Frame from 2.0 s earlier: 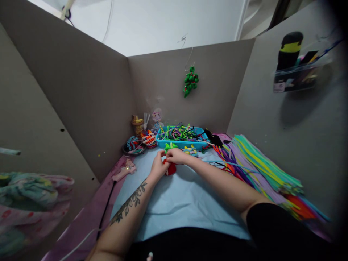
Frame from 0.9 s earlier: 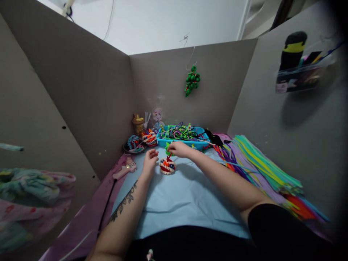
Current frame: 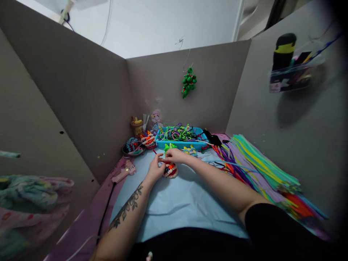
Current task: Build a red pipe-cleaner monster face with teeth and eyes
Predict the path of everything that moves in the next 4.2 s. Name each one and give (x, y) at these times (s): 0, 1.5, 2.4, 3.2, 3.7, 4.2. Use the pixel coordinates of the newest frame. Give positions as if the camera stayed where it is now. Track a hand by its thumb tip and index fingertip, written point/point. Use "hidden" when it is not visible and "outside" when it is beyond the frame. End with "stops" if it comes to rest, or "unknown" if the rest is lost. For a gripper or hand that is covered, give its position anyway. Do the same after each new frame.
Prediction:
right hand: (164, 161)/(168, 162) (169, 159)/(169, 161) (186, 174)/(180, 174) (214, 161)/(211, 157) (201, 138)/(200, 139) unknown

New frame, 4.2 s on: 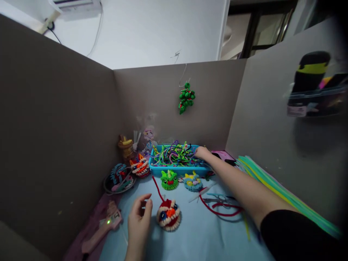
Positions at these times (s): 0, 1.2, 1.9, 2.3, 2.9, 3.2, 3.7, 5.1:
long blue pipe cleaner: hidden (175, 208) (186, 230) (181, 235) outside outside outside outside
small metal scissors: (220, 203) (220, 203) (220, 203) (220, 203) (220, 203) (221, 204) (225, 204) outside
left hand: (152, 199)/(150, 196) (172, 215)/(175, 219) (137, 218)/(134, 221) (135, 217)/(133, 220) (157, 228)/(156, 223) (159, 231)/(154, 221) (174, 224)/(171, 216) (186, 231)/(186, 232)

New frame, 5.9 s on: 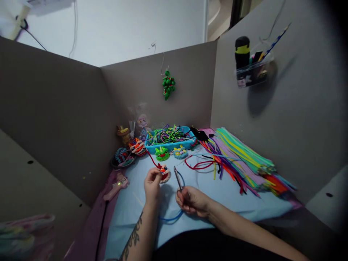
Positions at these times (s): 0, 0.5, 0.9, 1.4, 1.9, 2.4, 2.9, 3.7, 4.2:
long blue pipe cleaner: (180, 213) (180, 213) (202, 218) (216, 215) hidden hidden hidden hidden hidden
small metal scissors: (179, 184) (195, 166) (198, 164) stops
short blue pipe-cleaner piece: (161, 173) (155, 171) (150, 171) (150, 172) (161, 169) (160, 170) (163, 172) stops
left hand: (163, 173)/(161, 175) (157, 170)/(154, 170) (151, 170)/(148, 171) (152, 170)/(149, 171) (162, 172)/(160, 171) (159, 171)/(160, 171) (163, 173)/(161, 171) (162, 172)/(161, 172) (161, 172)/(163, 175)
right hand: (183, 192)/(182, 203) (200, 167)/(197, 167) (189, 218)/(183, 207) (199, 187)/(193, 183) (165, 169)/(163, 169) (163, 170)/(163, 173) (166, 178)/(162, 178) stops

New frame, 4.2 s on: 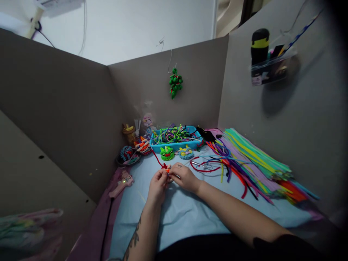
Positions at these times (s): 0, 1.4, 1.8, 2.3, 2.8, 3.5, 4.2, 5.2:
short blue pipe-cleaner piece: (168, 173) (167, 172) (169, 170) (169, 174) (170, 177) (168, 182) (167, 176) (164, 165)
left hand: (167, 171)/(168, 175) (168, 174)/(167, 171) (169, 175)/(168, 170) (170, 176)/(169, 180) (171, 179)/(170, 184) (169, 183)/(166, 186) (165, 177)/(164, 180) (161, 166)/(161, 164)
right hand: (171, 175)/(169, 176) (171, 175)/(167, 172) (171, 176)/(169, 177) (170, 178)/(170, 176) (171, 179)/(173, 181) (170, 181)/(171, 183) (172, 176)/(170, 174) (168, 168)/(166, 169)

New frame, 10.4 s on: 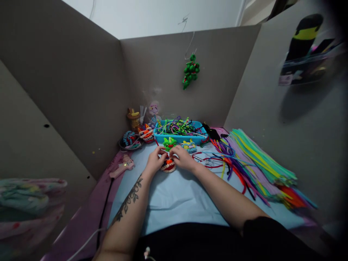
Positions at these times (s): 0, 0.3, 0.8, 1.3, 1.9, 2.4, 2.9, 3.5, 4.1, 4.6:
left hand: (165, 155)/(166, 150) (163, 156)/(164, 150) (163, 158)/(166, 154) (163, 159)/(165, 155) (161, 158)/(163, 154) (161, 157)/(161, 156) (161, 157)/(161, 155) (165, 157)/(164, 153) (164, 156)/(164, 151) (162, 157)/(162, 153)
right hand: (174, 157)/(170, 157) (174, 157)/(170, 157) (172, 158)/(169, 158) (171, 160)/(169, 158) (170, 156)/(162, 152) (168, 158)/(161, 154) (171, 155)/(164, 149) (172, 157)/(166, 153) stops

